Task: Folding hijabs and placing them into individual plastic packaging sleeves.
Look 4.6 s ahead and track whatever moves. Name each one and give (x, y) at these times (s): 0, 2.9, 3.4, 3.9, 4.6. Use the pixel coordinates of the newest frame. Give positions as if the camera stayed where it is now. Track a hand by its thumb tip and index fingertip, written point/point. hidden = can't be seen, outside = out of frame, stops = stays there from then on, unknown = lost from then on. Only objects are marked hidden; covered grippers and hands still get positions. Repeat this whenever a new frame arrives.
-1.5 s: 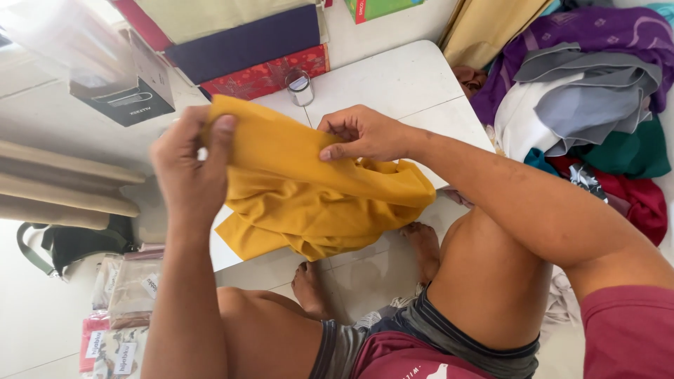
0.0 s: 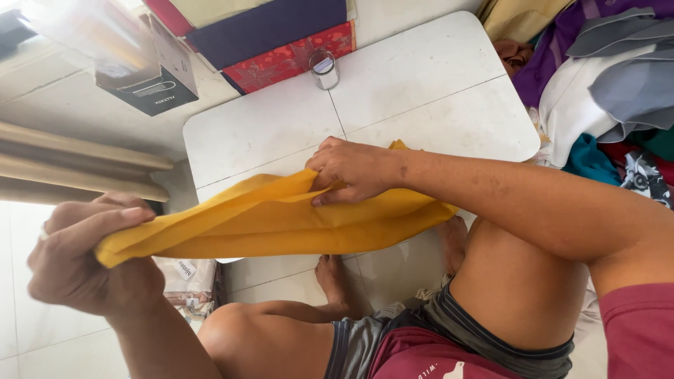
mustard yellow hijab: (282, 219) (283, 202) (311, 173) (287, 203) (346, 200)
right hand: (320, 205)/(321, 200) (478, 126)/(467, 108) (579, 23)/(578, 13) (525, 92)/(525, 40) (291, 201)/(281, 171)

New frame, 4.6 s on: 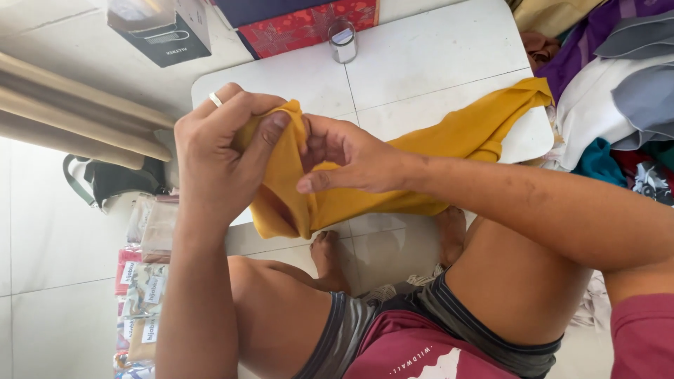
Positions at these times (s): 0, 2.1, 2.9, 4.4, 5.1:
mustard yellow hijab: (363, 198) (302, 171) (356, 178) (302, 192) (294, 189)
left hand: (281, 119)/(281, 110) (97, 123)/(104, 118) (242, 111)/(253, 125) (53, 94)/(76, 97) outside/(13, 154)
right hand: (304, 192)/(297, 159) (480, 113)/(477, 96) (271, 145)/(273, 149) (292, 189)/(297, 192) (346, 180)/(355, 182)

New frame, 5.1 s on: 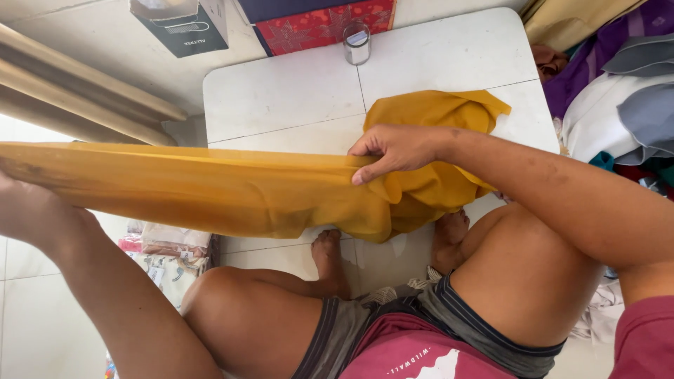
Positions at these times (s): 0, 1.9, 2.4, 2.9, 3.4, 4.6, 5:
mustard yellow hijab: (305, 189) (310, 193) (308, 189) (302, 179) (371, 184) (342, 165) (320, 163)
right hand: (358, 182)/(367, 184) (373, 162)/(369, 158) (392, 143)/(394, 147) (392, 122)/(381, 133) (371, 140)/(367, 152) (450, 147)/(456, 150) (457, 142)/(473, 147)

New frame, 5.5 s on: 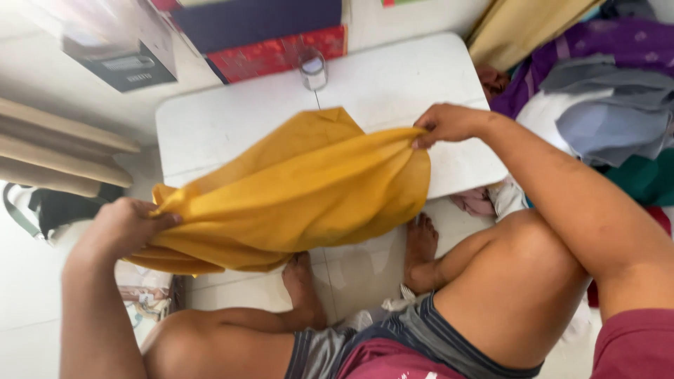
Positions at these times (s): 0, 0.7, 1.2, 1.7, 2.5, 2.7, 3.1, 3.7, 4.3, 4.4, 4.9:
mustard yellow hijab: (290, 195) (291, 198) (292, 200) (288, 197) (287, 194) (278, 192) (268, 186) (305, 176) (312, 176) (310, 179) (322, 200)
left hand: (174, 223)/(157, 225) (179, 225)/(165, 228) (184, 222)/(172, 222) (176, 223)/(165, 227) (169, 230)/(156, 232) (165, 222)/(156, 224) (152, 191)/(144, 195) (191, 168)/(182, 171) (182, 166)/(170, 177) (190, 165)/(178, 155) (371, 139)/(367, 116)
right hand: (416, 149)/(422, 148) (367, 123)/(368, 106) (358, 136)/(356, 126) (340, 109)/(336, 106) (338, 105)/(336, 103) (345, 93)/(348, 86) (426, 71)/(425, 43) (548, 29)/(562, 1) (550, 18)/outside (535, 25)/outside (374, 115)/(366, 88)

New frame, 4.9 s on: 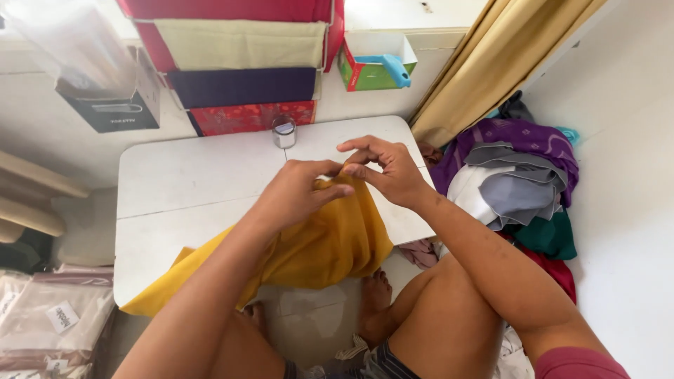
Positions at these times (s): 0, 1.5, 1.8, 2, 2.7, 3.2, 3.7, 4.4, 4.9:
mustard yellow hijab: (300, 244) (286, 237) (289, 238) (291, 240) (301, 289) (289, 254) (342, 243) (317, 233) (308, 253)
left hand: (345, 190)/(340, 171) (280, 183)/(276, 156) (280, 185)/(275, 178) (270, 187)/(267, 181) (237, 190)/(235, 185) outside (133, 242)/(143, 234) (205, 189)/(201, 183) (298, 206)/(296, 209)
right hand: (347, 170)/(341, 149) (302, 197)/(297, 193) (296, 194)/(296, 196) (308, 202)/(307, 205) (391, 199)/(391, 188) (539, 104)/(524, 100) (488, 115)/(480, 116) (417, 135)/(415, 131) (308, 204)/(304, 198)

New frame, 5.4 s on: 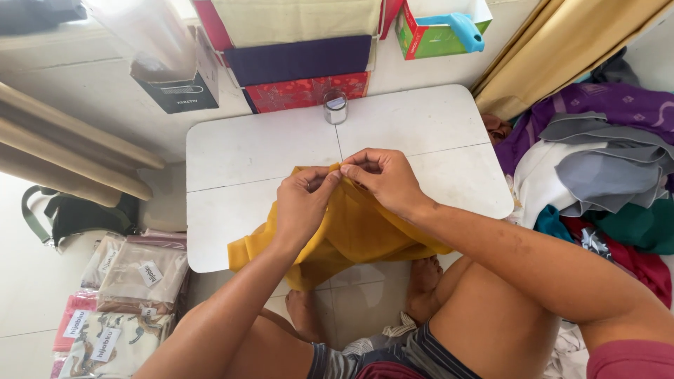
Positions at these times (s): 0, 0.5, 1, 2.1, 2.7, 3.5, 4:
mustard yellow hijab: (342, 230) (339, 229) (356, 228) (282, 224) (318, 225) (294, 207) (290, 211)
left hand: (336, 176)/(338, 177) (335, 174)/(335, 175) (336, 224)/(335, 218) (47, 174)/(56, 168) (135, 170)/(141, 168) (108, 164)/(111, 158) (106, 166)/(114, 165)
right hand: (344, 171)/(341, 168) (353, 152)/(329, 163) (353, 170)/(342, 199) (435, 211)/(445, 200) (494, 173)/(497, 163) (485, 188)/(487, 170) (474, 185)/(481, 173)

